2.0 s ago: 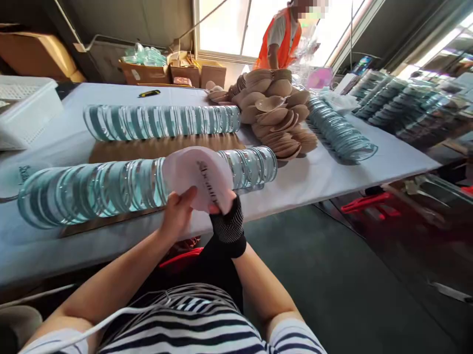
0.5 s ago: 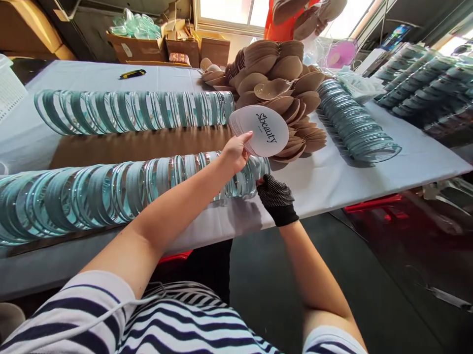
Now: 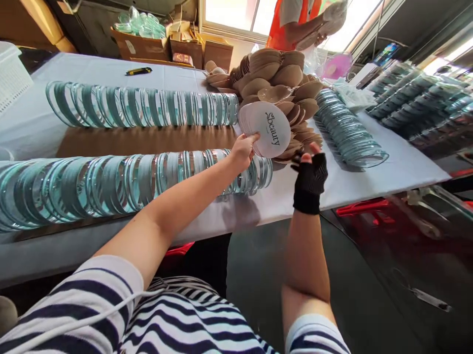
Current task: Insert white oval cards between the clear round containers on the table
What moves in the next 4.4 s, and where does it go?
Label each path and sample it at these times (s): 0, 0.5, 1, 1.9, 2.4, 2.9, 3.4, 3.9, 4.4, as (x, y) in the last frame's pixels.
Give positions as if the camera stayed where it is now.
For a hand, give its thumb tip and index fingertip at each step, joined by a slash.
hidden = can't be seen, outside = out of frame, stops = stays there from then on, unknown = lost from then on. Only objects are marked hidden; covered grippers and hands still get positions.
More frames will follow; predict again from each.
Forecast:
stack of white oval cards: (265, 129) (250, 126) (236, 124) (238, 124) (240, 124) (224, 124) (209, 125) stops
white oval card: hidden (318, 151) (253, 177) hidden hidden hidden hidden hidden hidden
white oval card: hidden hidden hidden hidden hidden (293, 145) (231, 176) hidden hidden
right hand: (294, 158)/(294, 153) (316, 173)/(316, 176) (258, 185)/(262, 180) (249, 178)/(248, 182) (271, 165)/(272, 156) (282, 170)/(297, 168) (232, 181)/(238, 179) (227, 181)/(229, 183) (231, 182)/(225, 179)

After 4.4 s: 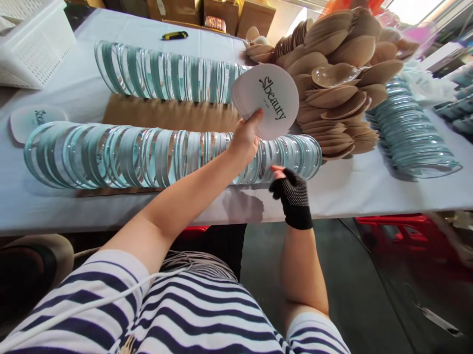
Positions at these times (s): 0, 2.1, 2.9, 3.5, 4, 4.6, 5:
stack of white oval cards: (266, 100) (236, 98) (212, 94) (211, 94) (213, 93) (174, 72) (173, 86)
white oval card: hidden hidden hidden hidden hidden (243, 160) (198, 171)
left hand: (257, 108)/(254, 99) (226, 98)/(228, 92) (201, 89)/(202, 81) (195, 92)/(200, 89) (207, 97)/(207, 88) (170, 81)/(170, 72) (165, 85)/(168, 75)
right hand: (277, 171)/(266, 167) (253, 166)/(246, 162) (250, 214)/(258, 199) (226, 167)/(229, 170) (243, 146)/(245, 134) (246, 174)/(265, 156) (202, 174)/(210, 165)

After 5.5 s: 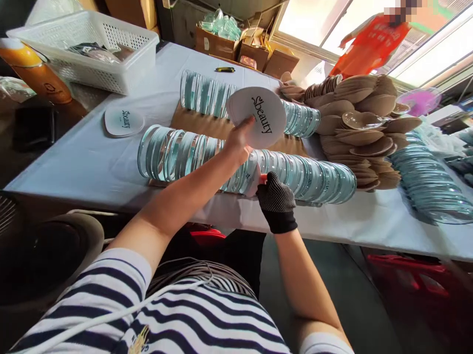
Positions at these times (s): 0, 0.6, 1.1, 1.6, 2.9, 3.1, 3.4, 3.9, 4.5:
stack of white oval cards: (257, 117) (261, 113) (249, 113) (241, 96) (242, 110) (246, 110) (225, 110) (203, 98) (199, 100)
white oval card: hidden hidden (261, 117) (282, 122) hidden hidden hidden hidden hidden
white oval card: hidden hidden hidden hidden hidden hidden (238, 112) (216, 185) hidden
left hand: (251, 113)/(250, 109) (258, 115)/(255, 106) (253, 122)/(251, 118) (254, 113)/(255, 107) (240, 106)/(240, 104) (244, 110)/(241, 104) (234, 122)/(234, 123) (198, 96)/(194, 85) (196, 100)/(192, 91)
right hand: (260, 177)/(260, 176) (285, 162)/(281, 153) (261, 145)/(279, 119) (291, 151)/(299, 138) (231, 185)/(224, 183) (278, 145)/(285, 128) (243, 140)/(245, 120) (223, 196)/(224, 171) (210, 173)/(212, 175)

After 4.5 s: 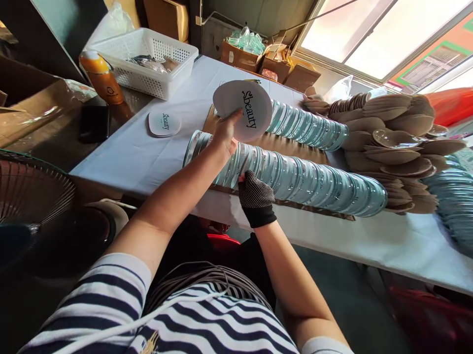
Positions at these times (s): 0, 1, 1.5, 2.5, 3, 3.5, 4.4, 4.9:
stack of white oval cards: (243, 109) (246, 111) (246, 113) (263, 110) (221, 96) (223, 109) hidden hidden
white oval card: hidden hidden hidden hidden (278, 168) (231, 179) hidden hidden
left hand: (242, 109)/(237, 100) (245, 111)/(237, 100) (242, 105)/(240, 102) (258, 114)/(253, 103) (221, 98)/(223, 91) (221, 102)/(221, 98) unknown
right hand: (243, 177)/(243, 179) (247, 183)/(240, 169) (245, 177)/(243, 162) (291, 149)/(309, 123) (293, 171)/(302, 148) (238, 177)/(242, 171) unknown

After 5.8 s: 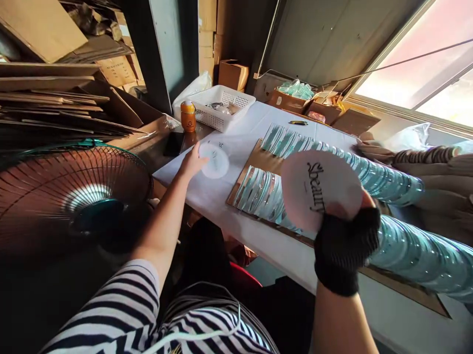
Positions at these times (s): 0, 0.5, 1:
stack of white oval cards: (214, 161) (210, 173) (210, 173)
white oval card: (321, 192) (247, 191) hidden
left hand: (213, 155)/(205, 146) (256, 173)/(265, 163) (253, 170)/(262, 159)
right hand: (331, 202)/(347, 189) (252, 193)/(260, 179) (255, 192)/(252, 193)

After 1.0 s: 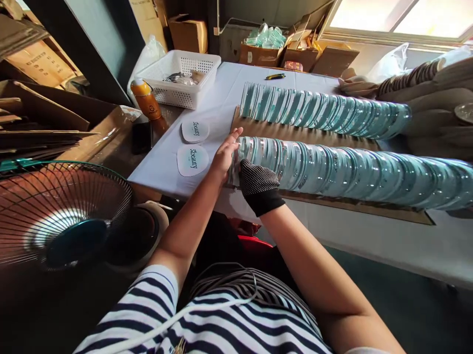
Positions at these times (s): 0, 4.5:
left hand: (238, 143)/(244, 127) outside
right hand: (245, 166)/(243, 168) outside

